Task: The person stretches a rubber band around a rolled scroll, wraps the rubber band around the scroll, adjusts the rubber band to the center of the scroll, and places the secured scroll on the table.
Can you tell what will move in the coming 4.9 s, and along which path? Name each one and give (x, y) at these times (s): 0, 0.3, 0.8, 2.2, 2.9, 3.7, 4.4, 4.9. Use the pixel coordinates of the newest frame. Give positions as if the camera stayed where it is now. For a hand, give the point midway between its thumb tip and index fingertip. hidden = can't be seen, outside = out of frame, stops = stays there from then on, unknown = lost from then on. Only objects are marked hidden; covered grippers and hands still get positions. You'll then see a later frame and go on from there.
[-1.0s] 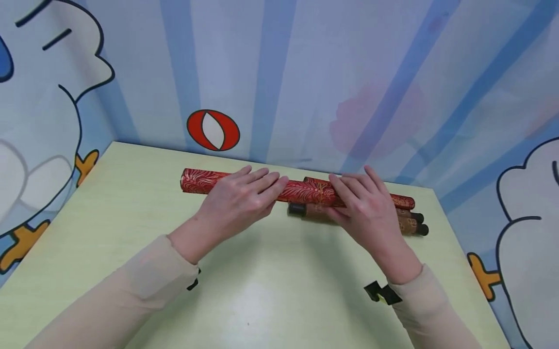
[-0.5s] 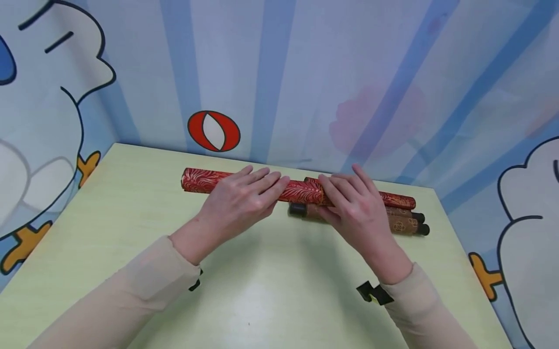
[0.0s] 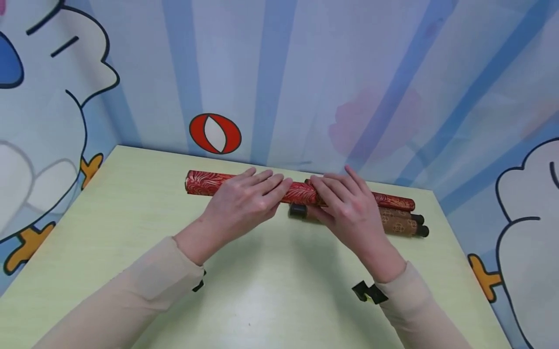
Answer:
red and gold patterned rolled scroll: (281, 191) (282, 191) (292, 187) stops
left hand: (283, 190) (285, 190) (276, 187) (260, 182) (265, 183) stops
right hand: (307, 192) (314, 193) (320, 193) (324, 188) (319, 191) (315, 191) (319, 188) (310, 190)

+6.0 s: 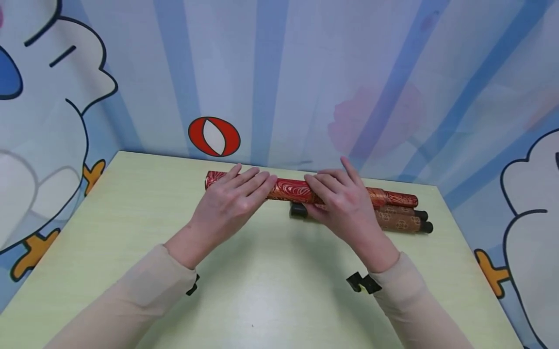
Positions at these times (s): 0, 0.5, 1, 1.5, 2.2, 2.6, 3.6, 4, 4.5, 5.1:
red and gold patterned rolled scroll: (296, 190) (295, 191) (299, 191) (296, 192) (299, 192) (300, 193) (304, 200) (312, 203) (321, 216) (341, 229)
left hand: (269, 188) (269, 188) (274, 189) (271, 190) (274, 191) (276, 192) (282, 197) (292, 201) (302, 213) (321, 225)
right hand: (303, 191) (310, 192) (300, 191) (305, 192) (303, 192) (302, 191) (308, 199) (323, 216) (325, 235) (337, 256)

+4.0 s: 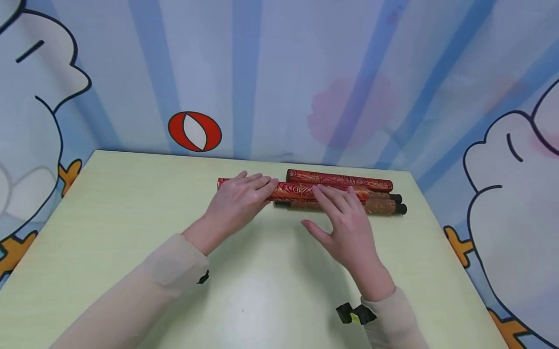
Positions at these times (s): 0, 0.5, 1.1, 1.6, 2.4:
red and gold patterned rolled scroll: (293, 192) (304, 205) (323, 216) (334, 220) (340, 222)
left hand: (275, 191) (285, 203) (304, 213) (313, 219) (320, 218)
right hand: (305, 204) (307, 222) (320, 241) (323, 246) (325, 248)

